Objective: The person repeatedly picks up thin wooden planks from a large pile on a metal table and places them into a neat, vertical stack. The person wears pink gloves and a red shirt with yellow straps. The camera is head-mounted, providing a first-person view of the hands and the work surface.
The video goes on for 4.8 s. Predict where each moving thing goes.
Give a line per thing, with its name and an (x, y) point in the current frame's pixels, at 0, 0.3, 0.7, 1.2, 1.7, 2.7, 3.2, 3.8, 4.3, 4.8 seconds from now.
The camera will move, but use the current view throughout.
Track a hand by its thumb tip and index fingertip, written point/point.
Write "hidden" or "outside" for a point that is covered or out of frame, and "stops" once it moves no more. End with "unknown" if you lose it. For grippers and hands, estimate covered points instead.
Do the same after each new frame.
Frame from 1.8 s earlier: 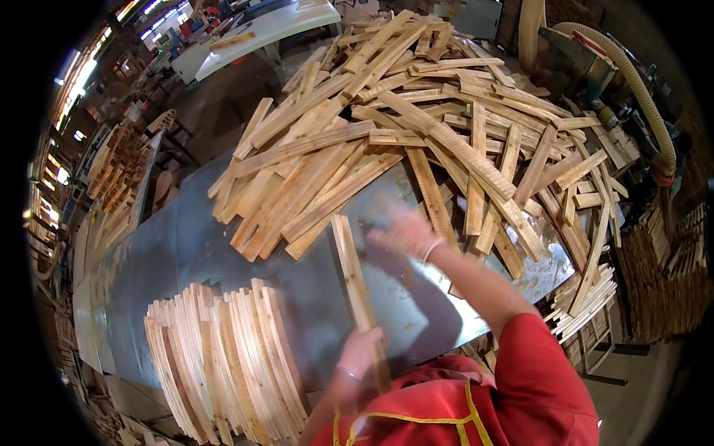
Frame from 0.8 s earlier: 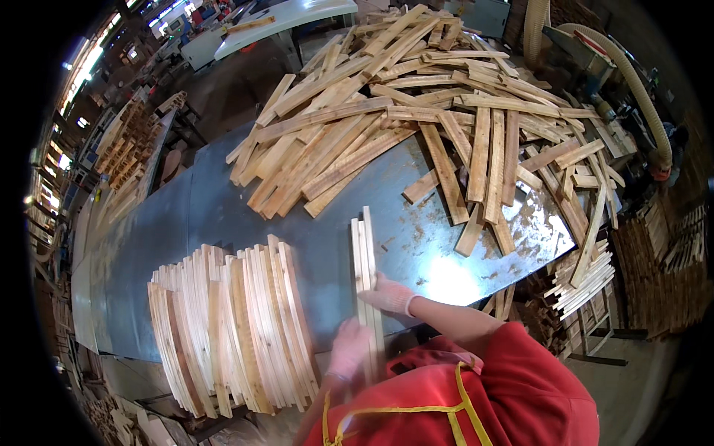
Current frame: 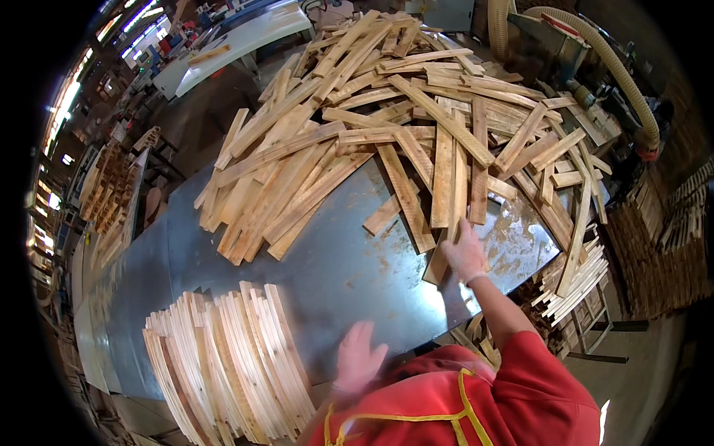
tan wooden plank: (459, 178) (430, 246) (360, 309) hidden hidden hidden hidden hidden hidden hidden
light wooden plank: (443, 165) (443, 165) (447, 161) (341, 311) (289, 333) hidden hidden hidden hidden hidden
tan wooden plank: hidden hidden hidden hidden hidden (341, 244) (382, 237) (304, 346) hidden hidden
brown wooden plank: (405, 197) (405, 197) (405, 197) (405, 197) (405, 197) (405, 197) (405, 197) (405, 197) (405, 197) (369, 304)
pale wooden plank: hidden hidden hidden hidden (389, 182) (389, 182) (389, 182) (389, 182) (370, 227) (375, 306)
left hand: (384, 348)/(368, 323) (405, 323)/(394, 314) (345, 392)/(343, 388) (266, 432)/(250, 427) (319, 380)/(297, 364) (316, 383)/(298, 367) (319, 374)/(295, 357) (322, 375)/(305, 356) (322, 379)/(305, 359) (323, 370)/(307, 355)
right hand: (445, 243)/(465, 219) (431, 272)/(432, 259) (427, 178)/(445, 159) (375, 384)/(381, 369) (388, 220)/(405, 199) (391, 260)/(385, 234) (392, 275)/(402, 239) (355, 325)/(347, 315) (424, 269)/(420, 239) (384, 325)/(390, 290)

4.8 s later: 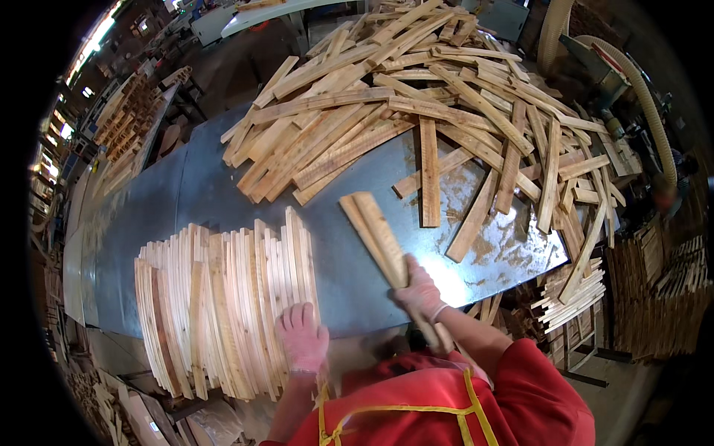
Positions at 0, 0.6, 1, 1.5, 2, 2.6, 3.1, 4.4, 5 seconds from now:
brown wooden plank: (385, 268) (315, 295) hidden hidden hidden hidden hidden hidden hidden
pale wooden plank: (399, 265) (323, 297) hidden hidden hidden hidden hidden hidden hidden
brown wooden plank: (430, 171) (430, 170) (438, 190) (327, 304) hidden hidden hidden hidden hidden
tan wooden plank: hidden hidden hidden hidden (470, 126) (444, 169) (332, 295) hidden hidden
long pale wooden plank: hidden (519, 127) (519, 127) (519, 127) (519, 127) (519, 127) (519, 127) (356, 292) (344, 292)
knotty tan wooden plank: hidden hidden hidden hidden (543, 196) (543, 196) (543, 196) (543, 196) (501, 225)
left hand: (322, 328)/(309, 308) (329, 316)/(311, 292) (329, 317)/(311, 294) (337, 309)/(314, 286) (338, 313)/(320, 289) (339, 313)/(322, 291) (343, 313)/(323, 289) (345, 313)/(322, 289) (360, 325)/(339, 302)
right hand: (395, 291)/(408, 259) (421, 188)/(439, 175) (426, 220)/(438, 199) (337, 355)/(340, 338) (482, 178)/(507, 168) (449, 237)/(455, 215) (385, 275)/(385, 257) (341, 289)/(356, 264) (490, 235)/(489, 206)

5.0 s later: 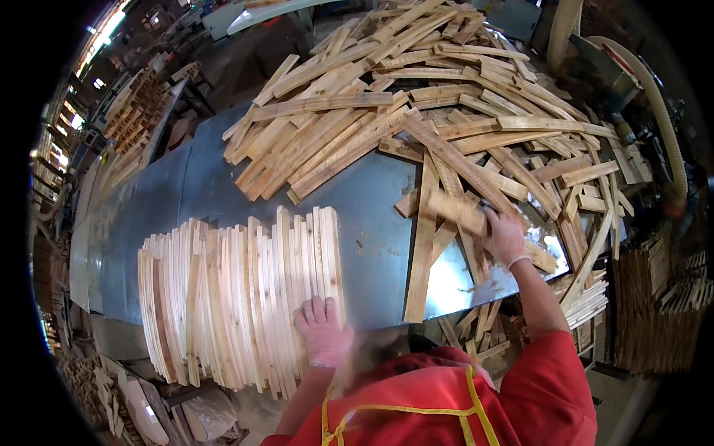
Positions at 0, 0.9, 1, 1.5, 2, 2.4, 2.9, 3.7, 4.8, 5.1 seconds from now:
knotty tan wooden plank: (491, 231) (386, 269) (359, 284) (350, 283) hidden hidden hidden hidden hidden hidden
long brown wooden plank: (422, 236) (422, 236) (422, 236) (393, 280) (363, 285) hidden hidden hidden hidden hidden
knotty wooden plank: (452, 165) (452, 165) (452, 165) (452, 165) (418, 182) (443, 242) (432, 256) (358, 294) hidden hidden
thin pale wooden plank: hidden hidden hidden hidden hidden hidden hidden (416, 257) (362, 292) hidden
light brown wooden plank: hidden (456, 226) (456, 226) (456, 226) (456, 226) (456, 226) (456, 226) (456, 226) (404, 258) (409, 247)
tan wooden plank: hidden hidden hidden hidden (514, 133) (514, 133) (514, 133) (514, 133) (514, 133) (445, 159)
left hand: (347, 324)/(328, 300) (351, 322)/(329, 297) (356, 320)/(329, 294) (371, 323)/(353, 296) (376, 320)/(359, 293) (376, 317)/(359, 292) (378, 312)/(358, 285) (367, 321)/(352, 294) (398, 322)/(373, 294) (394, 326)/(377, 296)
right hand: (486, 239)/(488, 209) (371, 265)/(384, 223) (347, 278)/(360, 251) (386, 276)/(397, 243) (431, 196)/(424, 173) (455, 240)/(436, 245) (430, 294)/(428, 297) (408, 281)/(423, 253) (406, 280)/(403, 278) (408, 166)/(411, 168)

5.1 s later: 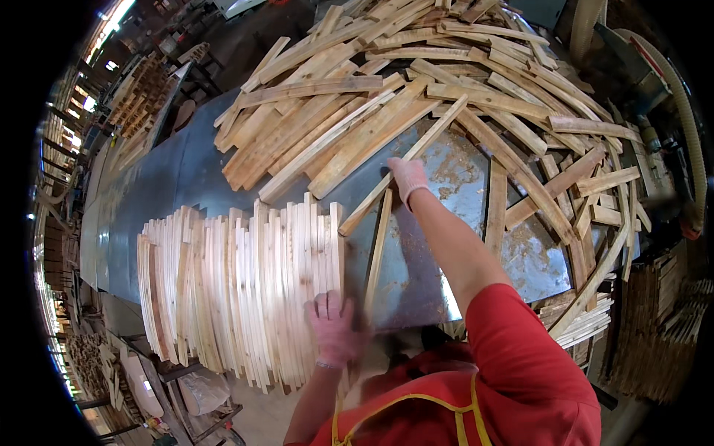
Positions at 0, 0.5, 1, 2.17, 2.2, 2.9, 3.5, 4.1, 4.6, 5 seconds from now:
light brown wooden plank: (378, 254) (352, 272) (339, 273) hidden hidden hidden hidden hidden hidden hidden
brown wooden plank: (495, 223) (488, 230) (375, 292) (367, 283) (367, 283) (367, 283) hidden hidden hidden hidden
tan wooden plank: (404, 164) (487, 220) (380, 418) hidden hidden hidden hidden hidden hidden hidden
long pale wooden plank: (591, 281) (591, 281) (591, 281) (612, 265) (605, 270) (289, 276) hidden hidden hidden hidden
flat tan wooden plank: (591, 127) (591, 127) (591, 127) (591, 127) (591, 127) (493, 198) (407, 281) (375, 283) hidden hidden
orange-brown wooden plank: hidden hidden hidden hidden hidden (368, 147) (368, 147) (364, 151) (302, 279) (235, 308)
pale wooden plank: hidden hidden hidden hidden hidden (606, 183) (606, 183) (606, 183) (503, 224) (370, 335)
left hand: (367, 330)/(351, 299) (363, 323)/(344, 297) (361, 321)/(344, 297) (363, 328)/(349, 296) (363, 328)/(349, 296) (290, 309)/(279, 295) (331, 349)/(311, 328) (386, 338)/(359, 314) (290, 278)/(289, 283) (243, 329)/(231, 324)
right hand: (393, 159)/(398, 161) (477, 250)/(500, 225) (372, 312)/(388, 278) (554, 286)/(565, 288) (564, 295)/(577, 294) (479, 190)/(507, 170) (417, 311)/(429, 282) (350, 182)/(352, 175) (492, 242)/(512, 214) (395, 317)/(395, 291)

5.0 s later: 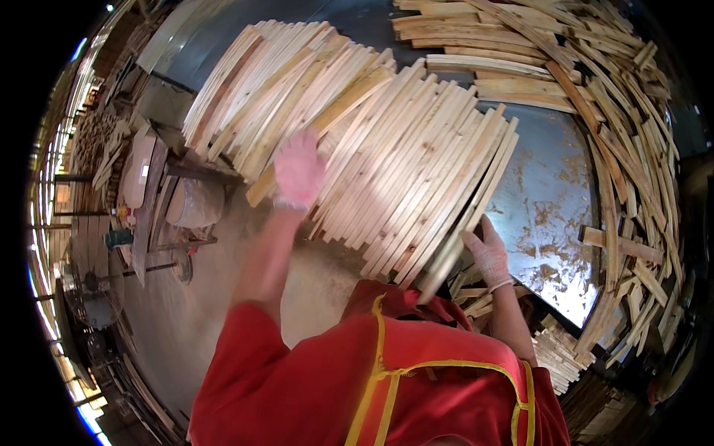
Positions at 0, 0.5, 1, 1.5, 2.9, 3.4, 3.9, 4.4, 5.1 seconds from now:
bundle of pale wooden planks: (452, 201) (465, 200) (487, 200) (612, 139) (458, 192) stops
few brown wooden planks: hidden hidden hidden hidden (475, 198) (492, 202) (503, 203) (448, 194) (488, 200)
light brown wooden plank: hidden hidden hidden hidden hidden (430, 172) (345, 99) (361, 126) (377, 153)
left hand: (322, 148)/(313, 137) (406, 280)/(400, 260) (487, 195)/(454, 173) (544, 151)/(533, 73) (385, 260)/(387, 268) (378, 251)/(386, 255) (286, 103)/(305, 92) (361, 184)/(361, 169) (337, 212)/(338, 184)
right hand: (467, 236)/(476, 217) (489, 202)/(507, 187) (507, 186)/(508, 181) (595, 169)/(609, 150) (465, 211)/(474, 190) (463, 237)/(482, 214) (477, 246)/(487, 220) (440, 242)/(454, 196) (462, 225)/(496, 203)

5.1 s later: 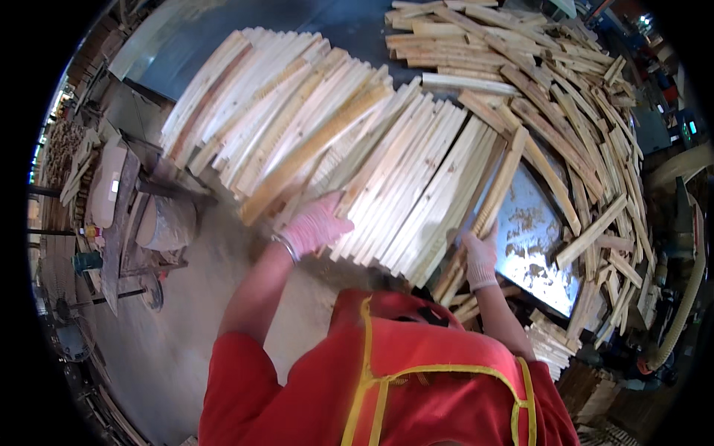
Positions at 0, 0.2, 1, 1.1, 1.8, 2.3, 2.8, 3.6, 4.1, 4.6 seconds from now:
orange-brown wooden plank: (315, 147) (315, 147) (323, 152) (336, 154) (435, 124) hidden hidden hidden hidden hidden
few brown wooden planks: (485, 212) (472, 198) (413, 177) (415, 175) (381, 149) hidden hidden hidden hidden hidden
row of stacked pale planks: (329, 151) (329, 151) (329, 151) (329, 151) (329, 151) (311, 121) (258, 83) (245, 68) stops
pair of golden wooden planks: hidden hidden (539, 166) (539, 166) (539, 166) (539, 166) (539, 166) (525, 160) (429, 176) (395, 125)
left hand: (350, 224)/(345, 197) (348, 238)/(348, 223) (309, 183)/(300, 170) (327, 187)/(315, 170) (396, 199)/(370, 165) (369, 192)/(343, 155) (271, 142)/(260, 113) (271, 139)/(272, 105) (389, 187)/(402, 151) (359, 176)/(369, 154)
right hand: (463, 235)/(491, 215) (453, 226)/(476, 204) (386, 197)/(423, 166) (390, 197)/(426, 167) (423, 196)/(414, 172) (456, 192)/(466, 186) (345, 125)/(354, 135) (508, 152)/(526, 131) (547, 179)/(564, 185) (479, 177)/(491, 178)

